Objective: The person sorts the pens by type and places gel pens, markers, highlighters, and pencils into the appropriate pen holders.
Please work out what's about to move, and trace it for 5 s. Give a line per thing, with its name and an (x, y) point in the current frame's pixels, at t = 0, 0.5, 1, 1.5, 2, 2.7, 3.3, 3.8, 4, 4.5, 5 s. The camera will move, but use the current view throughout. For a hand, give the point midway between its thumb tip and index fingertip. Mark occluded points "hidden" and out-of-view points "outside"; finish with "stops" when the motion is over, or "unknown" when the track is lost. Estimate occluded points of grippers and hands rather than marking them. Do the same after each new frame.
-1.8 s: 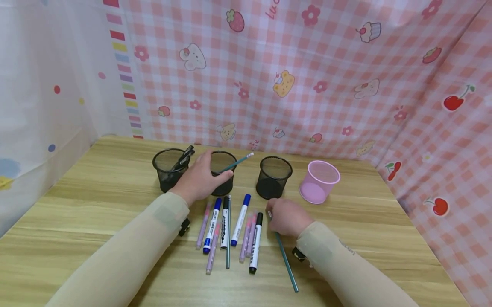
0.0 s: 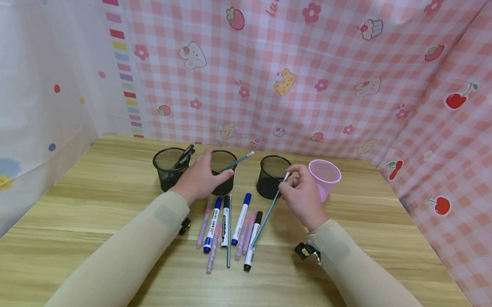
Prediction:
teal pencil with white eraser: (270, 211) (270, 192) (273, 178) (273, 166) (269, 158) (253, 160) (242, 163) (234, 165) stops
right hand: (281, 179) (290, 169) (297, 162) (299, 155) (294, 150) (276, 151) (264, 154) (255, 155) (254, 155) (251, 152) (250, 151)

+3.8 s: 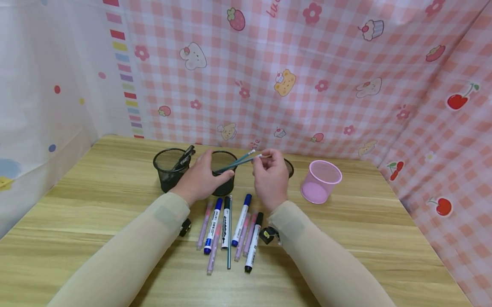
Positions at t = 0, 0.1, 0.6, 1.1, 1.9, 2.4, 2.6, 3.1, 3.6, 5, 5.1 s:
right hand: (256, 156) (255, 156) (252, 153) (250, 152) (250, 154) (252, 158) (252, 162) (248, 172) (238, 188) (229, 204) (228, 205)

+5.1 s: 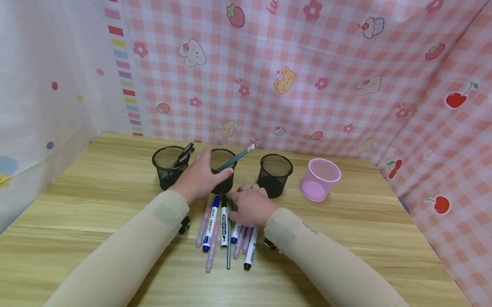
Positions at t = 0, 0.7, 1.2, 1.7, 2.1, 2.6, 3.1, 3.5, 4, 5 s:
teal pencil with white eraser: (229, 233) (231, 233) (232, 232) (232, 234) (232, 235) (231, 235) (233, 235) (230, 217) (232, 201) (260, 157)
right hand: (227, 203) (232, 207) (236, 206) (234, 206) (234, 203) (233, 201) (233, 202) (231, 187) (246, 166) (290, 144)

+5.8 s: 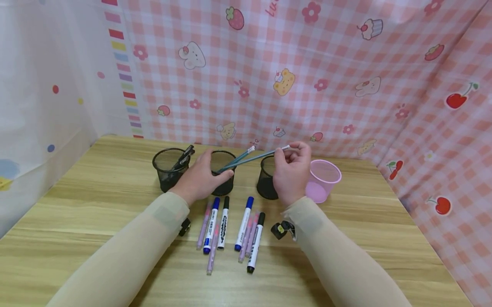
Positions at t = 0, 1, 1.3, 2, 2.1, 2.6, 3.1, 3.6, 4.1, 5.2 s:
teal pencil with white eraser: (254, 159) (237, 163) (234, 165) stops
right hand: (280, 147) (260, 152) (258, 153) (253, 154) (253, 154) (251, 153) (251, 153) (260, 154) (266, 153) (271, 160)

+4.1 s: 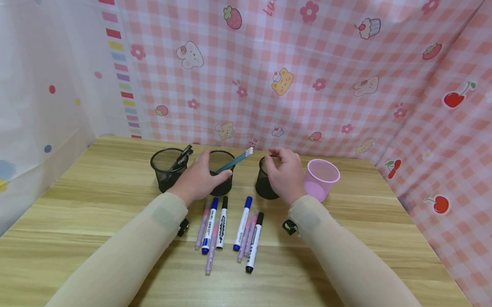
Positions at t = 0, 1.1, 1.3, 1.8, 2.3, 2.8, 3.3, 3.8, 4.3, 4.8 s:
pink highlighter: (202, 225) (202, 225) (202, 225) (202, 225) (202, 225) (202, 225) (202, 225) (202, 228) (194, 224) (192, 222)
right hand: (265, 153) (270, 160) (269, 162) (269, 165) stops

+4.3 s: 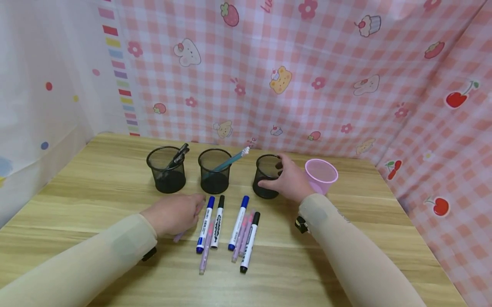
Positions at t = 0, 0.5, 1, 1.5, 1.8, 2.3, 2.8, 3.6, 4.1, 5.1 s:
pink highlighter: (189, 223) (187, 221) (192, 208) (204, 192) (212, 180) (221, 165) (237, 160) (248, 155) (254, 164) (261, 170)
left hand: (199, 213) (200, 210) (206, 187) (210, 173) (211, 165) (213, 155) (226, 153) (238, 148) (245, 154) (252, 163)

